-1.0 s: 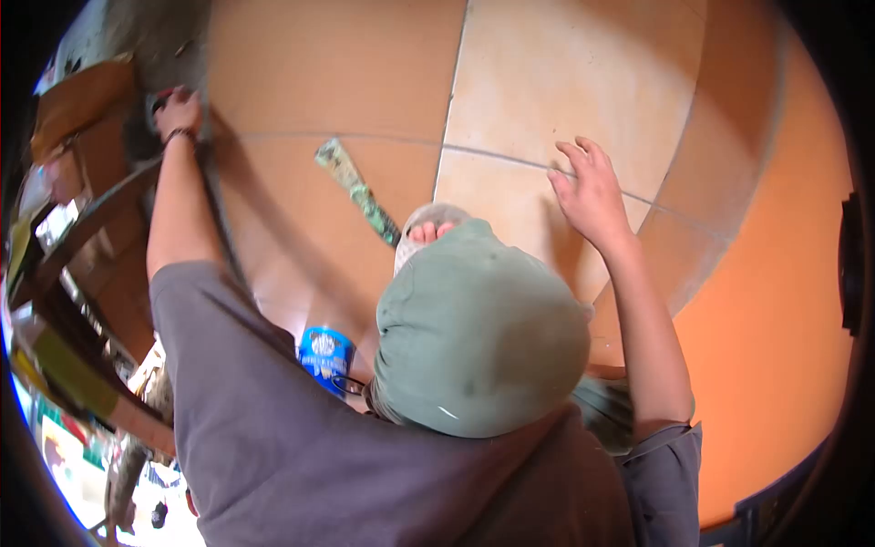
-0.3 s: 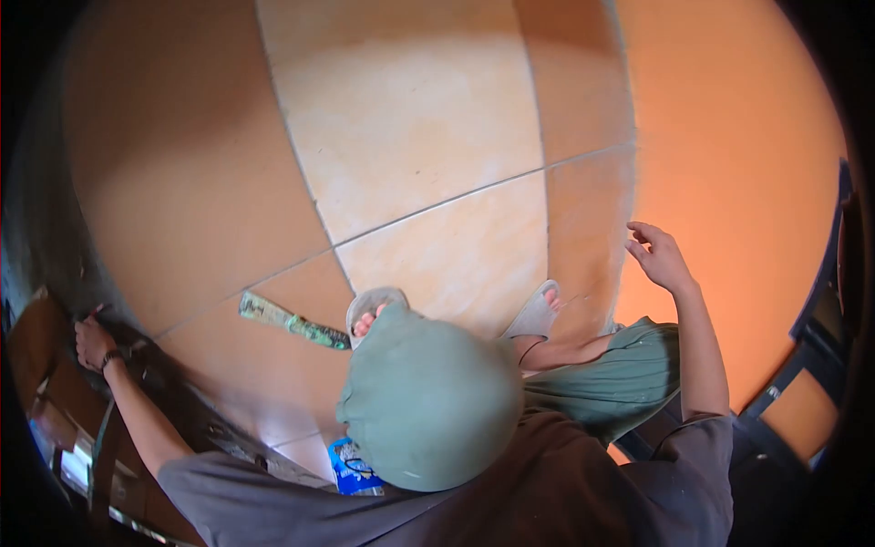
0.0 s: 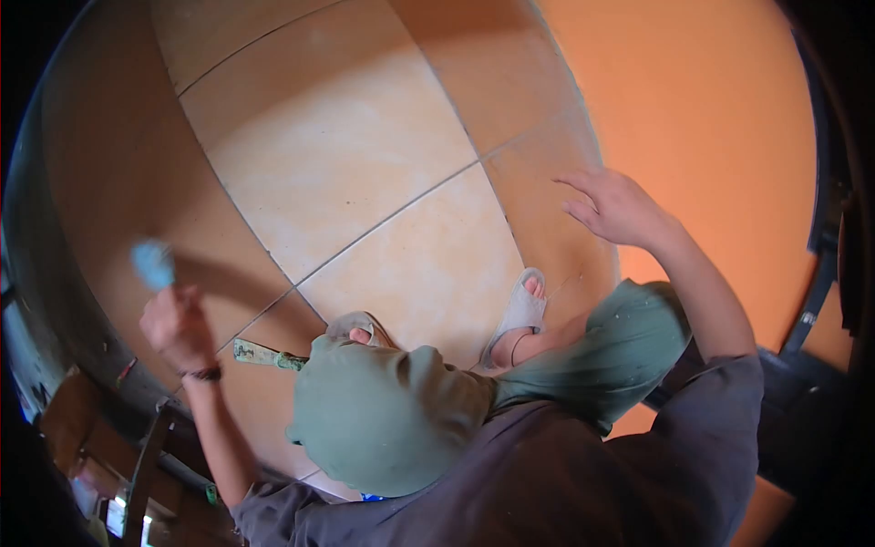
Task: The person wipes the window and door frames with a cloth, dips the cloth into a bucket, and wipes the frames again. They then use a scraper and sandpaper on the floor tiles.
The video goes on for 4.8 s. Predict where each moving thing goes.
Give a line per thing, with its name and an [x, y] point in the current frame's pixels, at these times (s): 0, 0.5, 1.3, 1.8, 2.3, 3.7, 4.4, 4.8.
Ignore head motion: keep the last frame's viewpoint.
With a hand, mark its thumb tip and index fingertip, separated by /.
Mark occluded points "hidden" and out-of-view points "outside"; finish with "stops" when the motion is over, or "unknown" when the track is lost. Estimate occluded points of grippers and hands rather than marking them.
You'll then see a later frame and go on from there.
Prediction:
blue-gray sandpaper sheet: [153, 264] [530, 181] [521, 186] [517, 174] [520, 183] [515, 133] [587, 262] [598, 296]
left hand: [178, 286]/[179, 294] [397, 212]/[408, 168] [488, 198]/[475, 188] [474, 186]/[463, 175] [474, 168]/[465, 154] [468, 148]/[470, 130] [504, 200]/[511, 141] [499, 190]/[510, 140]
right hand: [572, 202]/[564, 175] [557, 209]/[547, 193] [550, 207]/[555, 194] [552, 191]/[556, 174] [564, 177]/[551, 177] [508, 155]/[516, 128] [581, 244]/[594, 244] [602, 280]/[607, 284]

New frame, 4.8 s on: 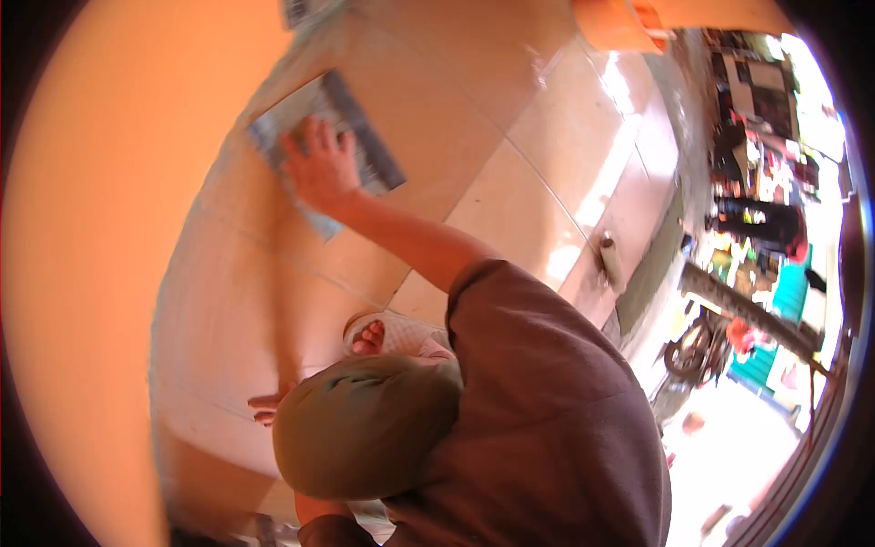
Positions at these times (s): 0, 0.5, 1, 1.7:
blue-gray sandpaper sheet: [323, 148] [313, 155] [302, 168] [305, 170]
left hand: [286, 371]/[250, 401] [257, 338]/[224, 365] [243, 317]/[213, 340] [252, 314]/[203, 334]
right hand: [290, 163]/[291, 131] [307, 170]/[295, 131] [276, 188]/[289, 133] [272, 179]/[278, 129]

